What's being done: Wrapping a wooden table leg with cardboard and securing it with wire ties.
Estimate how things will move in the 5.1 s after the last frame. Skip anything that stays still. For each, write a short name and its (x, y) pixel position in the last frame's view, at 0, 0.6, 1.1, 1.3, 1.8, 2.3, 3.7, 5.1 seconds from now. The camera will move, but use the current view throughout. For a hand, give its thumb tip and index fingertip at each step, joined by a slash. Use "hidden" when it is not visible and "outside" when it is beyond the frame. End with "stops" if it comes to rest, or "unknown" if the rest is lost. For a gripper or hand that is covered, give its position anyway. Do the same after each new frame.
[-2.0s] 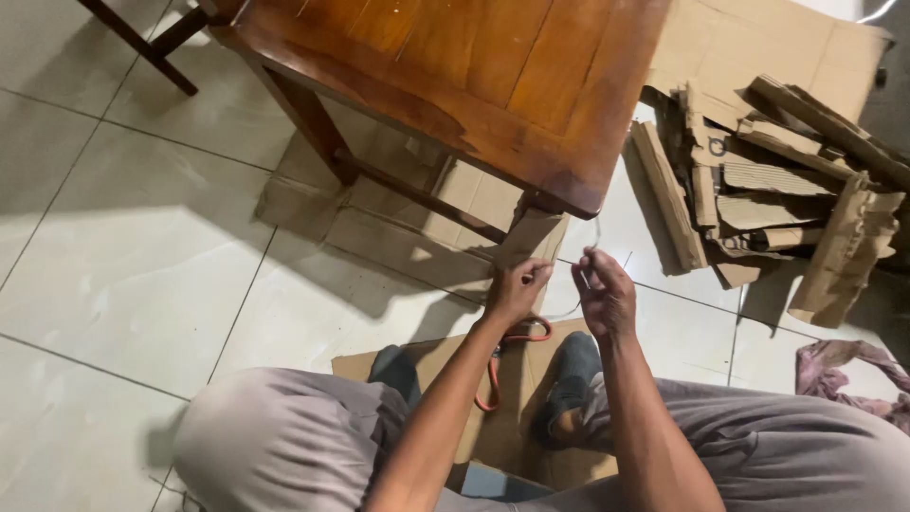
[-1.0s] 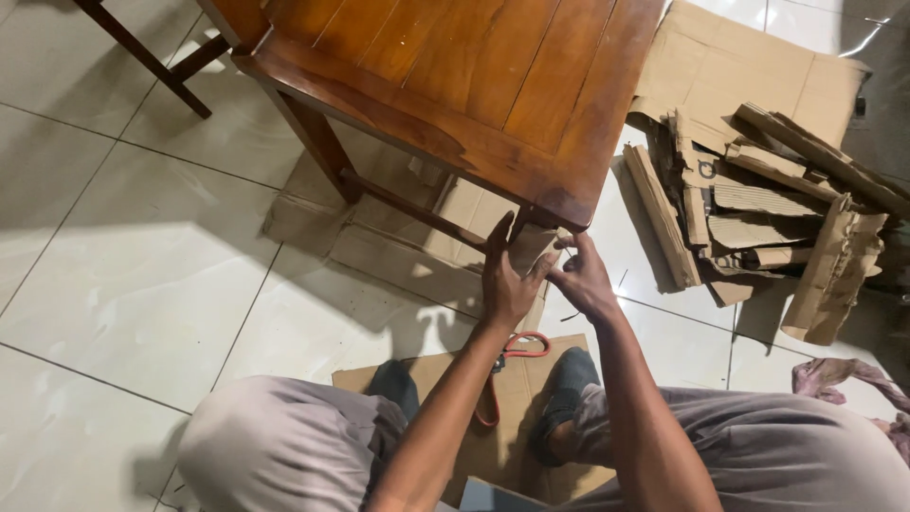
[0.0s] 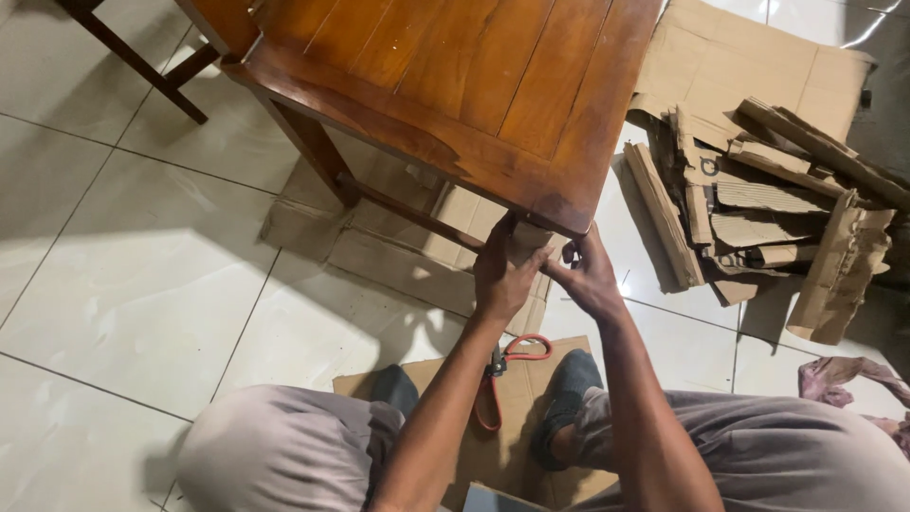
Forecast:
thin black wire tie: (540, 245) (530, 239) (528, 238) (530, 234) (527, 238) (530, 239) (514, 280) (525, 253)
left hand: (558, 251)/(522, 215) (510, 235)/(494, 194) (501, 196)/(502, 187) (486, 202)/(486, 198) (510, 250)/(511, 251) (528, 257)/(529, 245) (531, 269)/(528, 270) (518, 265)/(525, 261)
right hand: (543, 261)/(554, 231) (513, 239)/(540, 239) (516, 244)/(538, 232) (519, 244)/(541, 235) (513, 246)/(533, 241) (526, 248)/(552, 205) (509, 306)/(506, 299) (535, 253)/(530, 258)

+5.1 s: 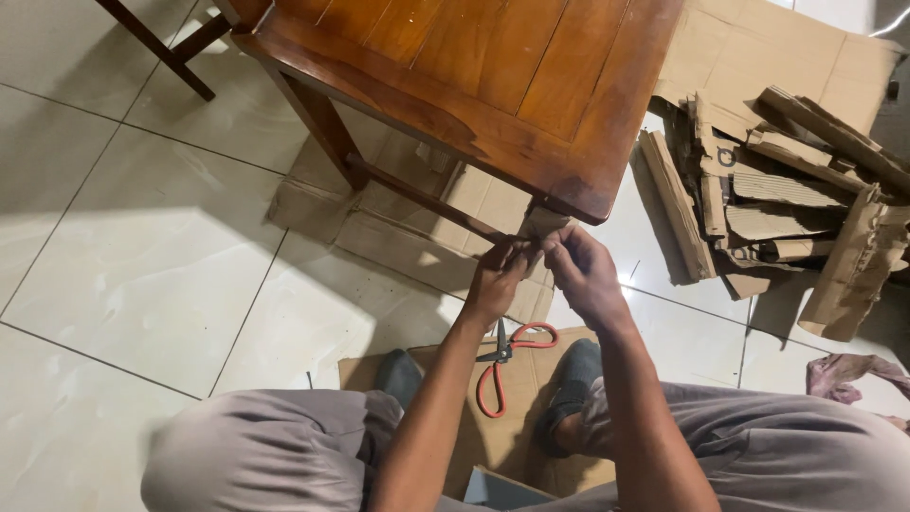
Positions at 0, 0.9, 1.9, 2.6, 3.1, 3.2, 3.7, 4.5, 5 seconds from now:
thin black wire tie: (540, 245) (554, 251) (548, 267) (554, 255) (557, 247) (555, 247) (553, 239) stops
left hand: (532, 257)/(540, 252) (558, 254)/(553, 263) (546, 247)/(543, 263) (550, 252)/(553, 266) (553, 256)/(552, 265) (549, 255)/(551, 264) (539, 243)/(554, 239) (550, 257)/(561, 243) (531, 241)/(524, 247)
right hand: (551, 244)/(546, 250) (569, 272)/(566, 269) (561, 292)/(552, 287) (556, 274)/(553, 270) (572, 259)/(563, 244) (567, 260)/(559, 247) (557, 249)/(557, 248) (550, 250)/(555, 258) (573, 245)/(573, 244)

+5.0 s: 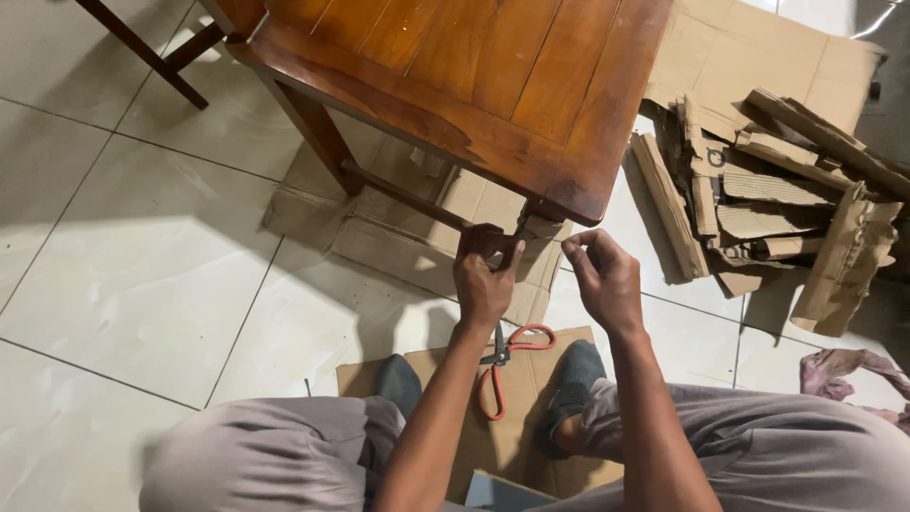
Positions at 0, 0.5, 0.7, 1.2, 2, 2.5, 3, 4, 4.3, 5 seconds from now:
left hand: (523, 244)/(516, 249) (543, 261)/(541, 261) (524, 250)/(524, 252) (525, 251)/(524, 254) (536, 266)/(539, 267) (536, 263)/(542, 262) (532, 265)/(537, 267) (510, 256)/(516, 258) (515, 253)/(519, 256) (509, 238)/(511, 243)
right hand: (564, 248)/(565, 247) (573, 238)/(572, 245) (567, 239)/(566, 246) (578, 242)/(576, 244) (539, 280)/(532, 281) (534, 275)/(520, 280) (532, 277)/(521, 283) (557, 250)/(553, 248) (574, 242)/(571, 233) (586, 215)/(591, 216)

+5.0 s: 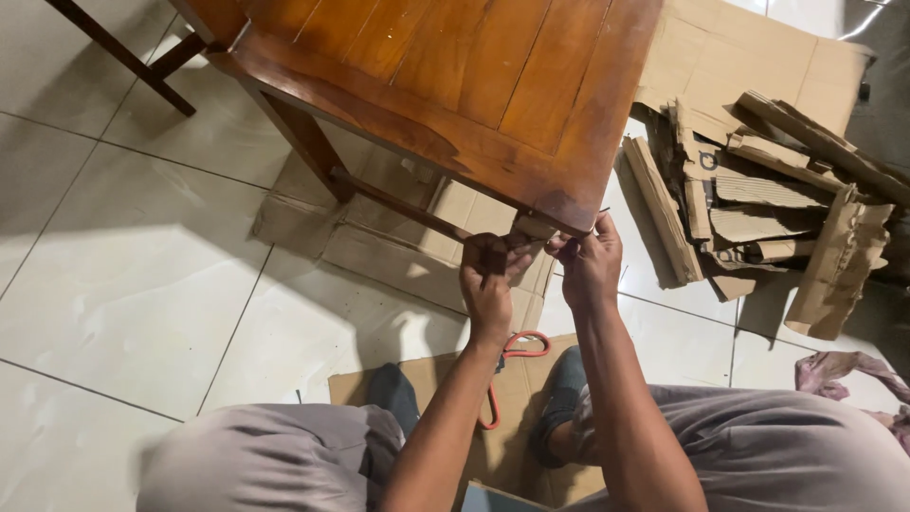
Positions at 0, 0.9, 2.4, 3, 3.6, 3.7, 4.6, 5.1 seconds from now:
left hand: (502, 240)/(504, 245) (513, 244)/(517, 250) (504, 238)/(505, 241) (537, 250)/(529, 247) (540, 260)/(539, 261) stops
right hand: (578, 216)/(583, 216) (564, 247)/(566, 242) (559, 243)/(567, 237) (562, 238)/(569, 233) (563, 239)/(569, 235) (562, 237)/(567, 234) (558, 248)/(559, 249) (545, 257)/(538, 247)

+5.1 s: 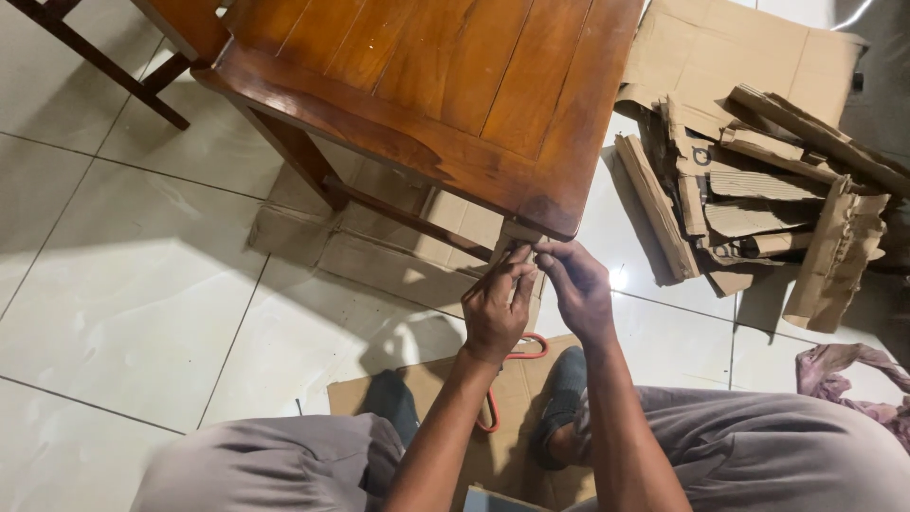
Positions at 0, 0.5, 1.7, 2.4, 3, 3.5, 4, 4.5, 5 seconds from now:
left hand: (534, 267)/(532, 270) (521, 259)/(526, 251) (523, 248)/(527, 245) (525, 249)/(524, 245) (527, 248)/(524, 244) (528, 256)/(529, 248) (526, 251)/(525, 247) (517, 249)/(516, 243) (541, 258)/(526, 247)
right hand: (536, 259)/(529, 249) (532, 256)/(531, 252) (540, 253)/(542, 250) (538, 253)/(536, 252) (535, 257)/(533, 252) (536, 256)/(534, 253) (535, 258)/(534, 254) (547, 251)/(546, 256) (558, 249)/(558, 252)

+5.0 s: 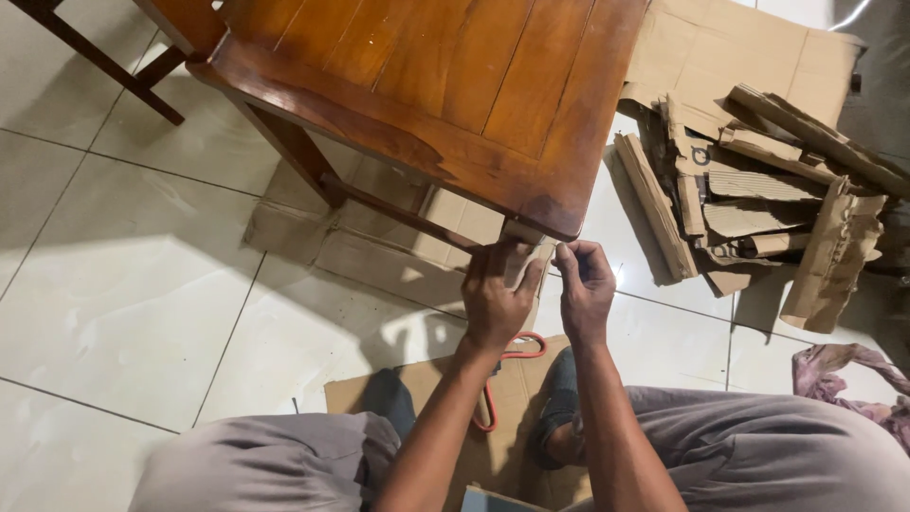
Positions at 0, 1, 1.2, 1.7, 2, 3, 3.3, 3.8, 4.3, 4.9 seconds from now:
left hand: (542, 257)/(527, 246) (523, 247)/(516, 251) (523, 246)/(515, 250) (502, 249)/(492, 239) (497, 261)/(499, 234) (502, 260)/(506, 243) (499, 262)/(500, 237) (493, 269)/(494, 239) (489, 276)/(490, 250) (453, 285)/(456, 269)
right hand: (558, 248)/(558, 252) (559, 244)/(556, 252) (564, 242)/(561, 250) (584, 245)/(581, 238) (531, 268)/(538, 246) (516, 271)/(540, 235) (511, 270)/(540, 233) (504, 297)/(526, 264) (497, 326)/(509, 296) (479, 334)/(483, 312)

